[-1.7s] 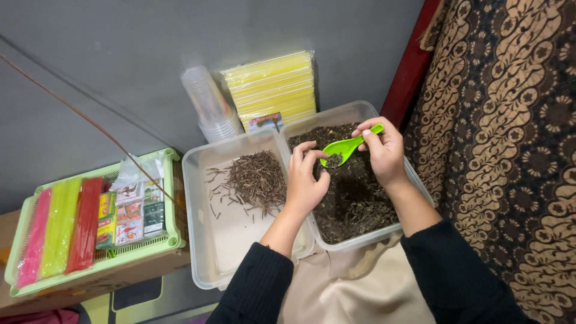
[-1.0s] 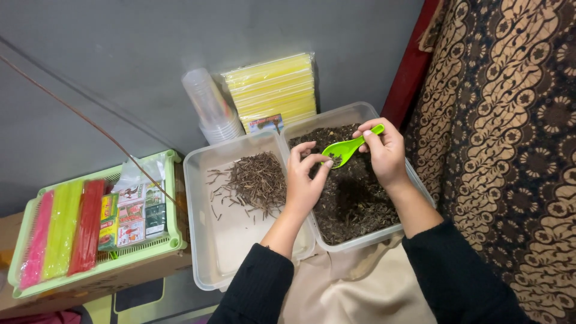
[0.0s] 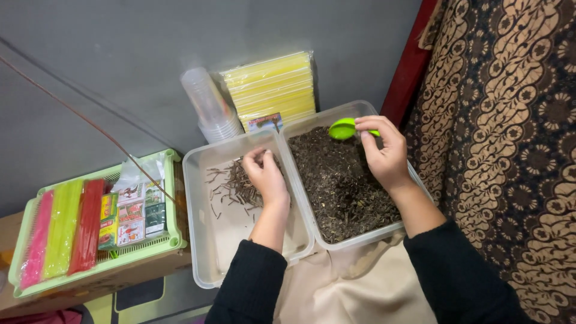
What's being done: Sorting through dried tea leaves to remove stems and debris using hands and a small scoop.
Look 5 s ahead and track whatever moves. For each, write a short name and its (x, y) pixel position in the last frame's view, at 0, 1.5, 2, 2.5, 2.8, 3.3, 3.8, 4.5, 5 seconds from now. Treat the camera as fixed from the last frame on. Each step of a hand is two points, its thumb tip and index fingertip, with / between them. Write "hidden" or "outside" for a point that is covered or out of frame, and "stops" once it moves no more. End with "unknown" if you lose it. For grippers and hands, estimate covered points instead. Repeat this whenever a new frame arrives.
small green plastic scoop: (348, 130) (362, 158) (318, 171) (337, 145) (318, 132) (305, 126) (298, 134) (303, 139) (334, 147)
left hand: (270, 154)/(264, 152) (285, 149)/(277, 145) (281, 149)/(277, 146) (281, 148)/(278, 145) (281, 148)/(279, 145) (283, 148)/(279, 146) (284, 149)/(280, 146) (284, 148)/(279, 146) (296, 154)/(296, 147)
right hand: (364, 130)/(356, 128) (361, 136)/(357, 133) (322, 159)/(320, 158) (346, 139)/(342, 138) (328, 140)/(325, 136) (316, 139)/(306, 136) (312, 147)/(302, 145) (314, 147)/(305, 143) (352, 130)/(345, 127)

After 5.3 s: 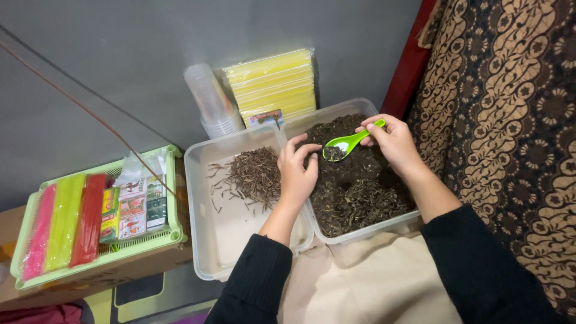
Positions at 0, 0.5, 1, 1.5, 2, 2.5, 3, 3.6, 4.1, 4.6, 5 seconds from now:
small green plastic scoop: (348, 143) (354, 147) (351, 149) (351, 148) (352, 147) (351, 147) (347, 149) (348, 148) (351, 149) (349, 148) (347, 126)
left hand: (315, 157)/(320, 149) (332, 171)/(329, 163) (334, 174)/(337, 156) (333, 170)/(330, 156) (334, 171)/(330, 159) (334, 170)/(332, 166) (335, 171)/(333, 164) (332, 167)/(332, 164) (331, 159)/(328, 161) (299, 143)/(303, 146) (267, 148)/(252, 147)
right hand: (368, 125)/(362, 122) (374, 126)/(368, 125) (370, 130)/(364, 128) (372, 128)/(366, 126) (374, 127)/(367, 125) (372, 128)/(365, 126) (368, 130)/(361, 128) (369, 129)/(362, 128) (371, 128)/(364, 127) (368, 131)/(361, 128) (360, 139)/(354, 132)

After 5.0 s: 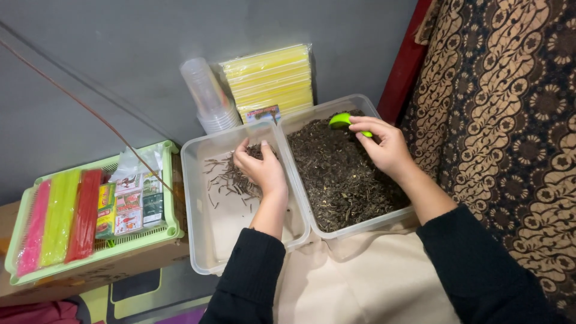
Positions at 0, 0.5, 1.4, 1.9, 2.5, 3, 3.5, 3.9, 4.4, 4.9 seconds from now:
small green plastic scoop: (345, 121) (339, 153) (343, 158) (342, 140) (322, 166) (321, 170) (321, 173) (325, 171) (326, 164) (334, 163)
left hand: (265, 143)/(249, 142) (321, 174)/(319, 173) (324, 176)/(323, 174) (304, 145)/(304, 144) (282, 173)/(280, 167) (298, 175)/(298, 173) (299, 180)/(300, 177) (300, 183)/(301, 180) (300, 183)/(301, 181) (313, 189)/(314, 182)
right hand: (357, 134)/(351, 128) (347, 143)/(339, 142) (353, 138)/(347, 137) (357, 133)/(350, 127) (328, 157)/(323, 152) (328, 158)/(325, 154) (325, 158)/(318, 157) (333, 149)/(326, 146) (334, 148)/(327, 145) (346, 137)/(340, 134)

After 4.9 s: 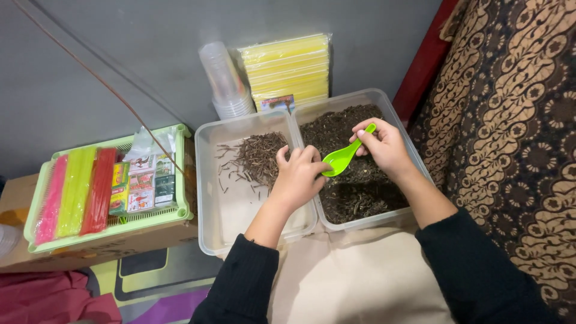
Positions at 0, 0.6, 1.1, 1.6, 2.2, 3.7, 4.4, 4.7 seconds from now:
small green plastic scoop: (345, 157) (353, 150) (358, 149) (360, 156) (333, 158) (329, 160) (338, 142) (339, 141)
left hand: (323, 181)/(324, 174) (328, 173)/(328, 172) (297, 145)/(296, 141) (267, 152)/(254, 141) (303, 156)/(299, 146) (305, 152)/(304, 142) (324, 158)/(320, 155) (324, 162)/(320, 162)
right hand: (359, 131)/(354, 128) (366, 133)/(361, 128) (370, 151)/(362, 146) (377, 157)/(367, 152) (335, 142)/(333, 144) (333, 142)/(328, 144) (357, 125)/(346, 127) (349, 130)/(338, 134)

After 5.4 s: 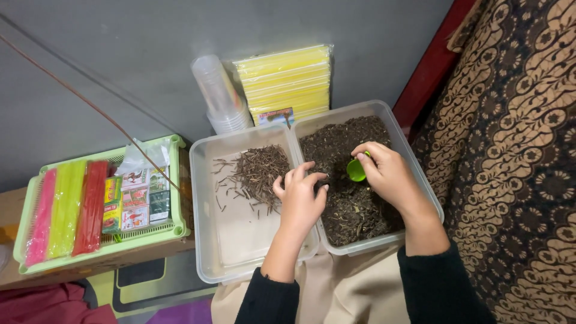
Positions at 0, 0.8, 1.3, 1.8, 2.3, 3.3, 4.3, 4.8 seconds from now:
small green plastic scoop: (357, 167) (358, 170) (362, 171) (362, 171) (369, 149) (370, 163) (362, 163) (354, 170)
left hand: (326, 188)/(325, 179) (330, 191)/(333, 177) (338, 196)/(343, 182) (337, 195)/(340, 191) (259, 166)/(260, 160) (273, 166)/(251, 163) (321, 174)/(320, 167) (332, 184)/(331, 178)
right hand: (361, 153)/(353, 153) (376, 145)/(366, 145) (384, 141)/(374, 142) (383, 142)/(372, 142) (379, 149)/(365, 145) (380, 153)/(370, 150) (380, 146)/(371, 142) (370, 152)/(362, 149)

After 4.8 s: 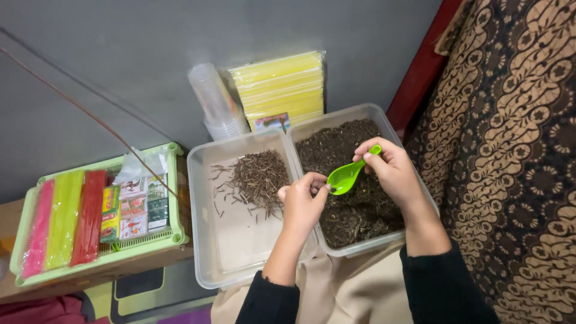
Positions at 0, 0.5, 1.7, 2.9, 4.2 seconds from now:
small green plastic scoop: (350, 173) (354, 167) (335, 188) (326, 155) (320, 186)
left hand: (329, 187)/(327, 181) (325, 183)/(322, 174) (298, 175)/(287, 163) (287, 169)/(283, 162) (289, 170)/(258, 167)
right hand: (365, 154)/(356, 151) (370, 149)/(361, 146) (336, 171)/(329, 171) (339, 164)/(323, 161) (325, 188)/(315, 189)

